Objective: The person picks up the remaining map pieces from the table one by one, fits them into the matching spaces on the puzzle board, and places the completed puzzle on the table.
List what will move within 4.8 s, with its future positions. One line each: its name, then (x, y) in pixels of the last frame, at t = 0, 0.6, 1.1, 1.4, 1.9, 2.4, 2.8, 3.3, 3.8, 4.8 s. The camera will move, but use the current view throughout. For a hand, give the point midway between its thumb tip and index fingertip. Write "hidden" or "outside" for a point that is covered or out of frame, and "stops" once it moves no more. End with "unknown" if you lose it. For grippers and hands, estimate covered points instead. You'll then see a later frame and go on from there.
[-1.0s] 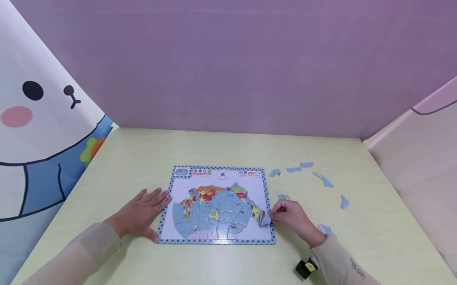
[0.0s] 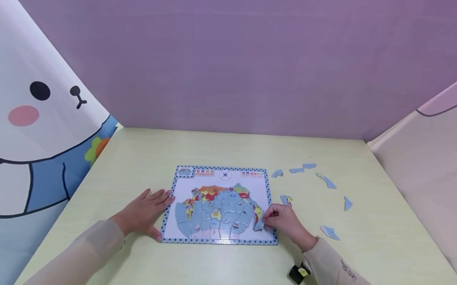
right hand: (262, 220) (259, 223) (254, 228) (253, 229) (253, 227) (253, 225) (253, 226) (259, 222) (286, 221) (321, 227)

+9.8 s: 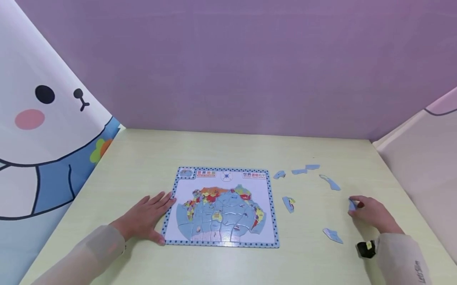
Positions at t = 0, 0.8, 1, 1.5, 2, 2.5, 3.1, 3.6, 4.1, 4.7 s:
triangular light blue puzzle piece: (353, 206) (347, 206) (341, 206) (326, 198) (308, 197) (290, 196) (275, 198) (263, 201) (261, 203) (261, 204)
right hand: (349, 206) (344, 207) (341, 206) (325, 199) (307, 197) (290, 196) (274, 197) (264, 199) (262, 200) (261, 203)

